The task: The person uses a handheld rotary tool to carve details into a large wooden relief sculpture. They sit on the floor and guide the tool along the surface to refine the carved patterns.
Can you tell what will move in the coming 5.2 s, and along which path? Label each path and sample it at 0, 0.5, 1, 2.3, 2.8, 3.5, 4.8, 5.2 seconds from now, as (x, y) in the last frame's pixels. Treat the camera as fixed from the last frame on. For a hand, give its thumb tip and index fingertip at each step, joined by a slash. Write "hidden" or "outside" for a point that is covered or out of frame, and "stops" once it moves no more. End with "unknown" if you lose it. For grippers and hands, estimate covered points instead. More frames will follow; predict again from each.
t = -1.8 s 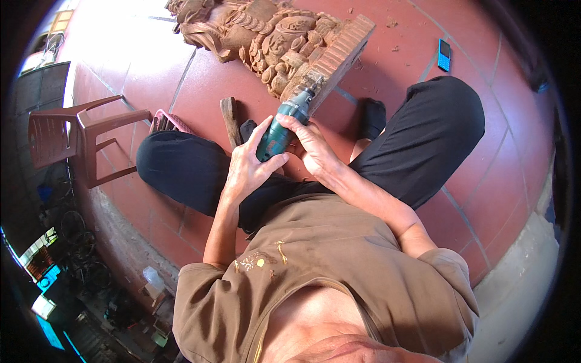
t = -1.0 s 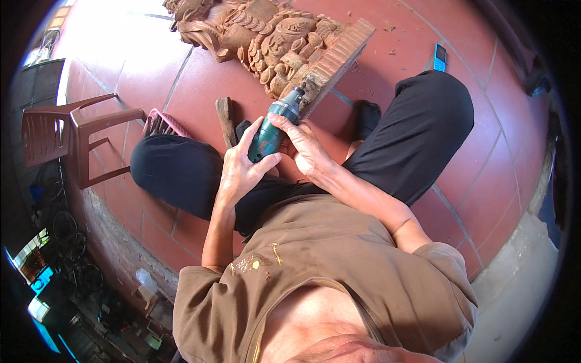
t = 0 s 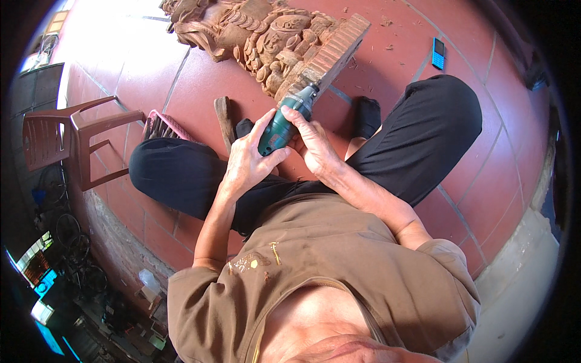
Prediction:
teal handheld rotary tool: (285, 121) (281, 120) (280, 120) (276, 119) stops
right hand: (290, 110)/(283, 114) (283, 109)/(279, 113) (284, 108)/(278, 113) (280, 109)/(276, 113) (280, 106)/(275, 112) (279, 106)/(275, 112) (279, 109)/(276, 114) (275, 107)/(270, 112)

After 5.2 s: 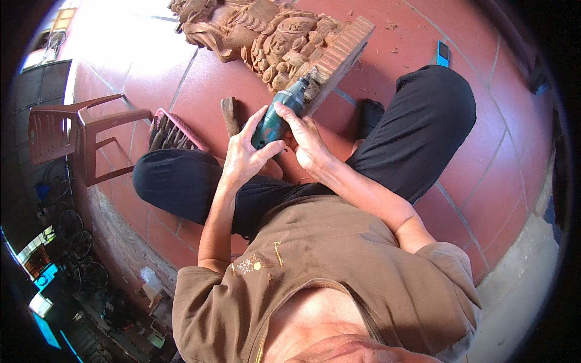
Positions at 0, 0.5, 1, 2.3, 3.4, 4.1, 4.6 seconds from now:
right hand: (280, 105)/(276, 110) (282, 106)/(278, 112) (279, 107)/(276, 113) (282, 108)/(278, 113) stops

